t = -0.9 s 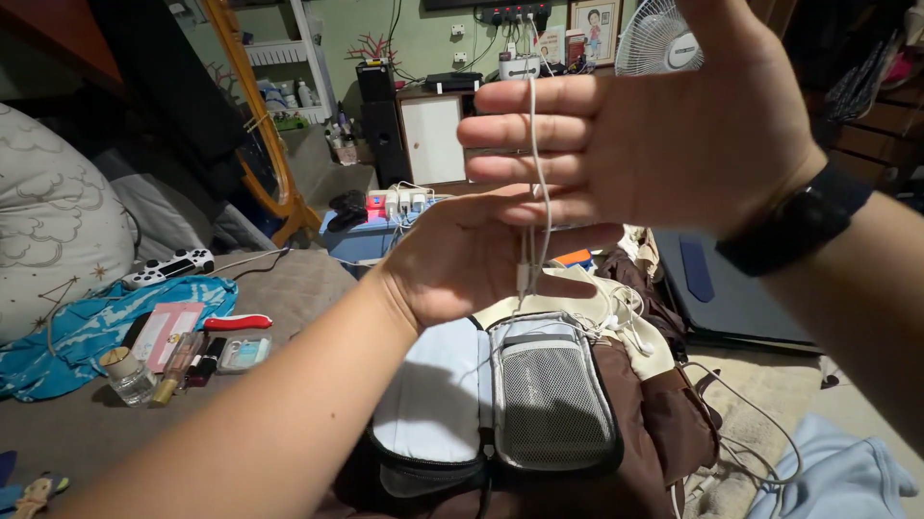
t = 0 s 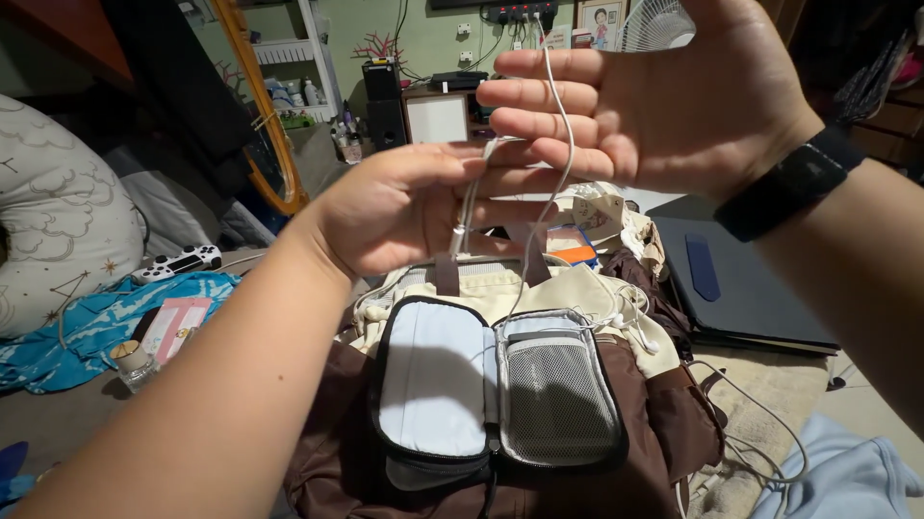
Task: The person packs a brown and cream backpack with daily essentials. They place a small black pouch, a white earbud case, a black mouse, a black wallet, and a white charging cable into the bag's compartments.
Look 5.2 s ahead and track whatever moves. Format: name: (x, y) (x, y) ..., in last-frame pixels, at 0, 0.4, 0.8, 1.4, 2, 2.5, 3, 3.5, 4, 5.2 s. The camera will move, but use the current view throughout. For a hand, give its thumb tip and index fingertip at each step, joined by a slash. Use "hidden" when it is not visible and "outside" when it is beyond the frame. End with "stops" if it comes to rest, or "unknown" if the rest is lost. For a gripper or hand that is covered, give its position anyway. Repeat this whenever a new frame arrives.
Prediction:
white wired earphones cable: (534, 166) (471, 84) (434, 172) (377, 82) (419, 154) (413, 159) (457, 186) (510, 262) (561, 269) (478, 191)
left hand: (474, 156)/(542, 151) (394, 89)/(465, 64) (334, 153)/(424, 147) (271, 94)/(330, 64) (352, 159)/(403, 123) (351, 159)/(387, 126) (427, 140)/(452, 126) (509, 231)/(541, 234) (548, 250)/(615, 228) (466, 155)/(474, 134)
right hand: outside/(508, 56) (601, 66)/(591, 117) (640, 253)/(640, 280) (763, 65)/(758, 105) (697, 178)/(690, 196) (671, 216)/(670, 224) (573, 392)/(573, 383) (582, 274)/(571, 271) (561, 185)/(579, 197) (533, 391)/(550, 407)

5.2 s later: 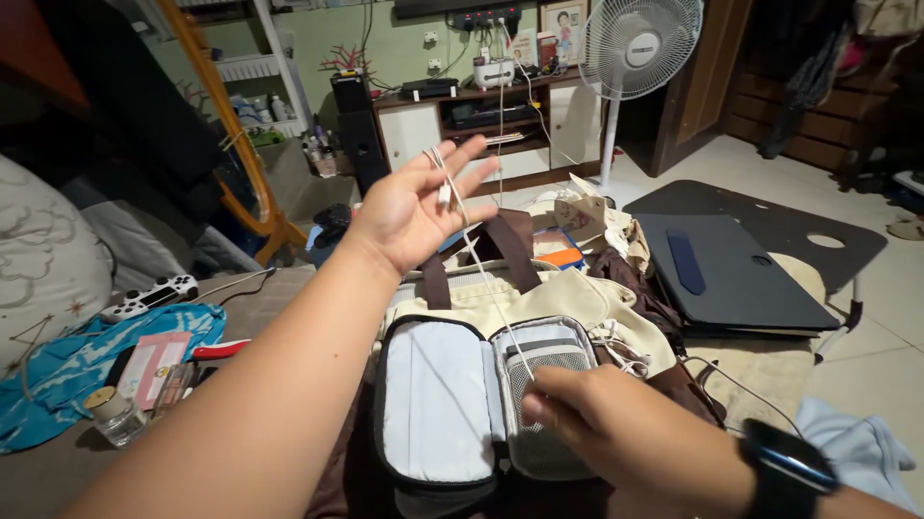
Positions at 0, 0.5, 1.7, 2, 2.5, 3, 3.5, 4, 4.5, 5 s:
white wired earphones cable: (456, 205) (562, 295) (433, 201) (527, 313) (537, 282) (469, 211) (494, 304) (548, 335) (533, 308) (531, 317)
left hand: (441, 167)/(448, 144) (551, 272)/(614, 244) (428, 169)/(445, 122) (516, 311)/(570, 289) (514, 248)/(568, 223) (441, 168)/(466, 126) (477, 239)/(537, 266) (530, 281)/(574, 291) (504, 263)/(537, 269) (495, 287)/(534, 283)
right hand: (528, 410)/(547, 424) (550, 193)/(566, 207) (527, 399)/(551, 423) (557, 193)/(564, 226) (557, 211)/(543, 224) (505, 336)/(505, 370) (524, 318)/(514, 312) (536, 248)/(536, 283) (560, 280)/(536, 322) (556, 296)/(532, 315)

